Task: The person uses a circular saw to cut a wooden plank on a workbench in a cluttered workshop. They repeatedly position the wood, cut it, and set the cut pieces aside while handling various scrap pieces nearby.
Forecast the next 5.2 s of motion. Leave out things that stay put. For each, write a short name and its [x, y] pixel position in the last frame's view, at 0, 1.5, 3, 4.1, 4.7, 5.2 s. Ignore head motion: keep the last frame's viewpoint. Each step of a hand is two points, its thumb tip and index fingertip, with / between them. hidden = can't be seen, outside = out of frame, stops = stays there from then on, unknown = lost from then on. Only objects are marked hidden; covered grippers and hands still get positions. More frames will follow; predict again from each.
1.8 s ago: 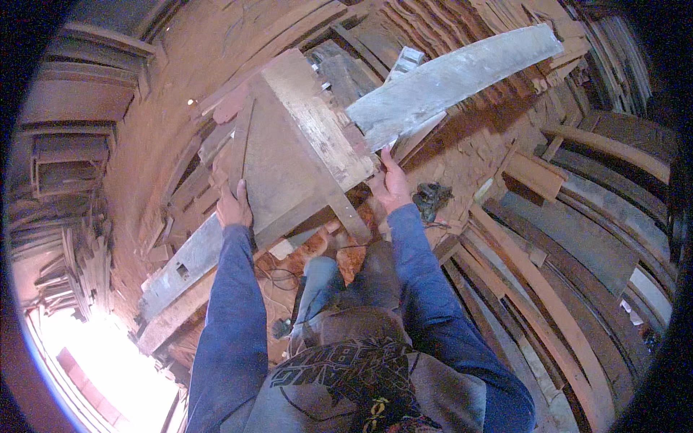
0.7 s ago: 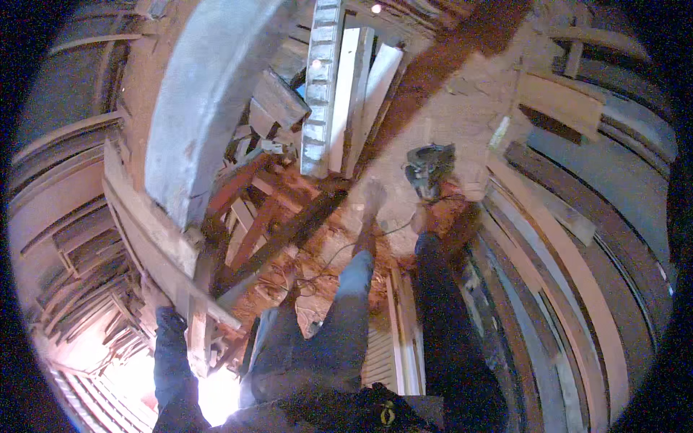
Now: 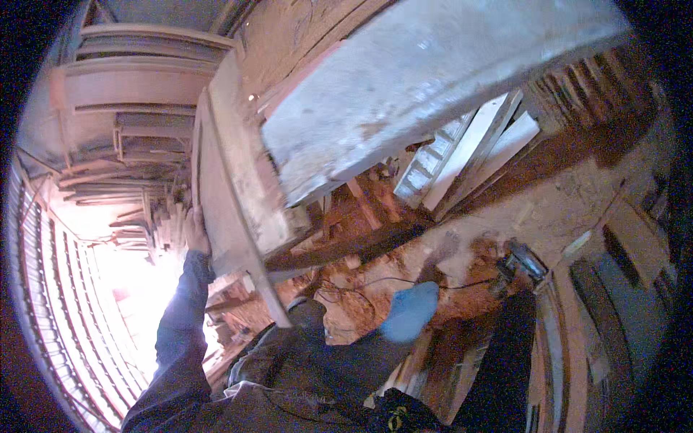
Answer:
circular saw: [520, 266] [492, 296] [515, 231] [505, 229] [508, 214] [497, 222]
triangular wooden cutting guide: [233, 189] [345, 116] [308, 129] [322, 140] [317, 144] [317, 151]
left hand: [197, 209]/[201, 204] [277, 166]/[262, 172] [265, 173]/[251, 166] [276, 178]/[263, 172] [271, 185]/[260, 180] [275, 190]/[265, 187]
right hand: [502, 271]/[513, 258] [464, 371]/[485, 359] [500, 342]/[520, 332] [493, 339]/[512, 326] [501, 323]/[521, 305] [481, 334]/[500, 321]

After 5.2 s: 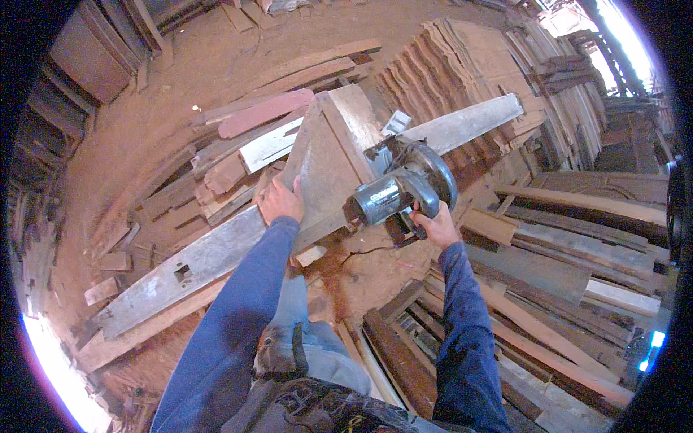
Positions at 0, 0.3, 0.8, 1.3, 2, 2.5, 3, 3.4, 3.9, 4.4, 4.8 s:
circular saw: [405, 184] [404, 184] [404, 183] [401, 182] [393, 170] [393, 163] [402, 188] [454, 273] [438, 294] [431, 275] [426, 247]
triangular wooden cutting guide: [327, 162] [327, 165] [327, 166] [327, 170] [326, 182] [330, 200] [335, 179] [349, 179] [304, 191] [229, 212] [206, 197]
left hand: [297, 178]/[275, 179] [299, 180]/[276, 182] [300, 185]/[278, 185] [302, 188]/[279, 187] [299, 195]/[278, 190] [307, 199]/[281, 196] [309, 200]/[286, 197] [308, 200]/[286, 201] [265, 216]/[242, 218] [213, 227]/[196, 228] [210, 220]/[196, 222]
right hand: [410, 215]/[414, 210] [409, 216]/[414, 210] [408, 213]/[412, 210] [405, 211]/[410, 208] [388, 190]/[393, 187] [388, 177]/[386, 163] [411, 213]/[411, 200] [460, 295]/[464, 282] [434, 302]/[440, 298] [411, 278]/[415, 276] [408, 250]/[414, 248]

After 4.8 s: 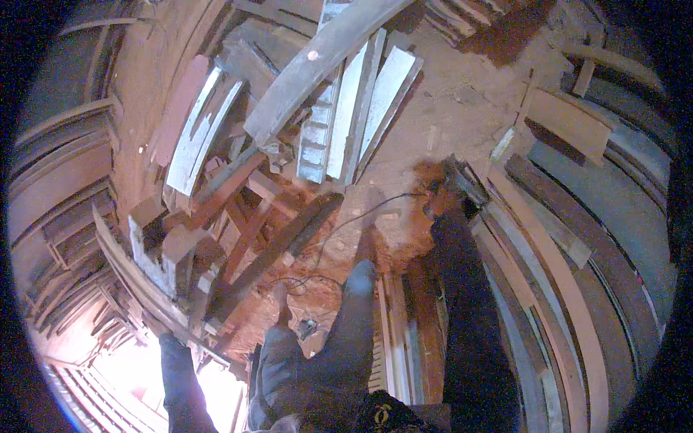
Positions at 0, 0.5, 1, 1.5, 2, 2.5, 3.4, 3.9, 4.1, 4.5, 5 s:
circular saw: [459, 186] [437, 166] [420, 167] stops
triangular wooden cutting guide: [139, 279] [138, 310] [155, 287] [169, 264] [171, 248] [166, 241] [157, 230] [160, 230] [161, 224] stops
long gray painted plank: [157, 254] [157, 254] [157, 254] [157, 254] [131, 345] [137, 348] [135, 353] [131, 358] stops
left hand: [146, 301]/[147, 299] [143, 313]/[146, 310] [146, 309]/[151, 306] [151, 300]/[150, 301] [146, 292]/[146, 294] [145, 287]/[145, 291] [133, 277]/[139, 280] [132, 275]/[137, 278] [135, 275]/[139, 278] [138, 274]/[142, 277] [137, 273]/[136, 274]
right hand: [431, 194]/[444, 184] [413, 175]/[422, 166] [358, 191]/[364, 179] [186, 252]/[198, 231] [220, 218]/[226, 200] [217, 206]/[223, 186] [199, 220]/[207, 194] [181, 229]/[198, 212] [173, 241]/[188, 227] [177, 242]/[192, 227] [187, 219]/[200, 208]

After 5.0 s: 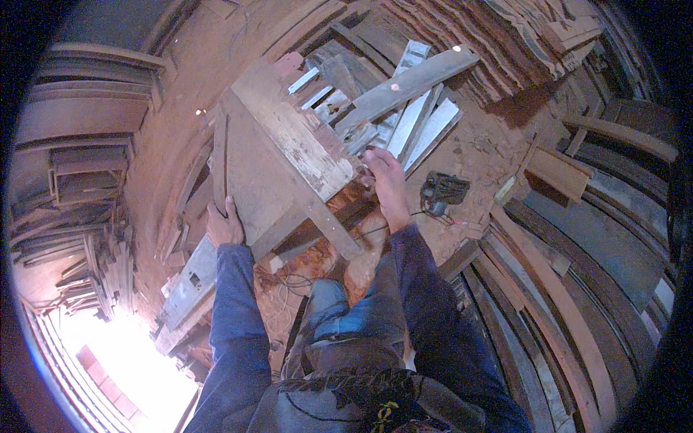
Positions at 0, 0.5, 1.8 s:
triangular wooden cutting guide: [276, 162] [277, 166] [286, 172]
left hand: [226, 198]/[214, 203] [225, 200]/[215, 207] [230, 218]/[221, 224]
right hand: [366, 152]/[362, 151] [360, 156]/[358, 151] [368, 115]/[354, 124]

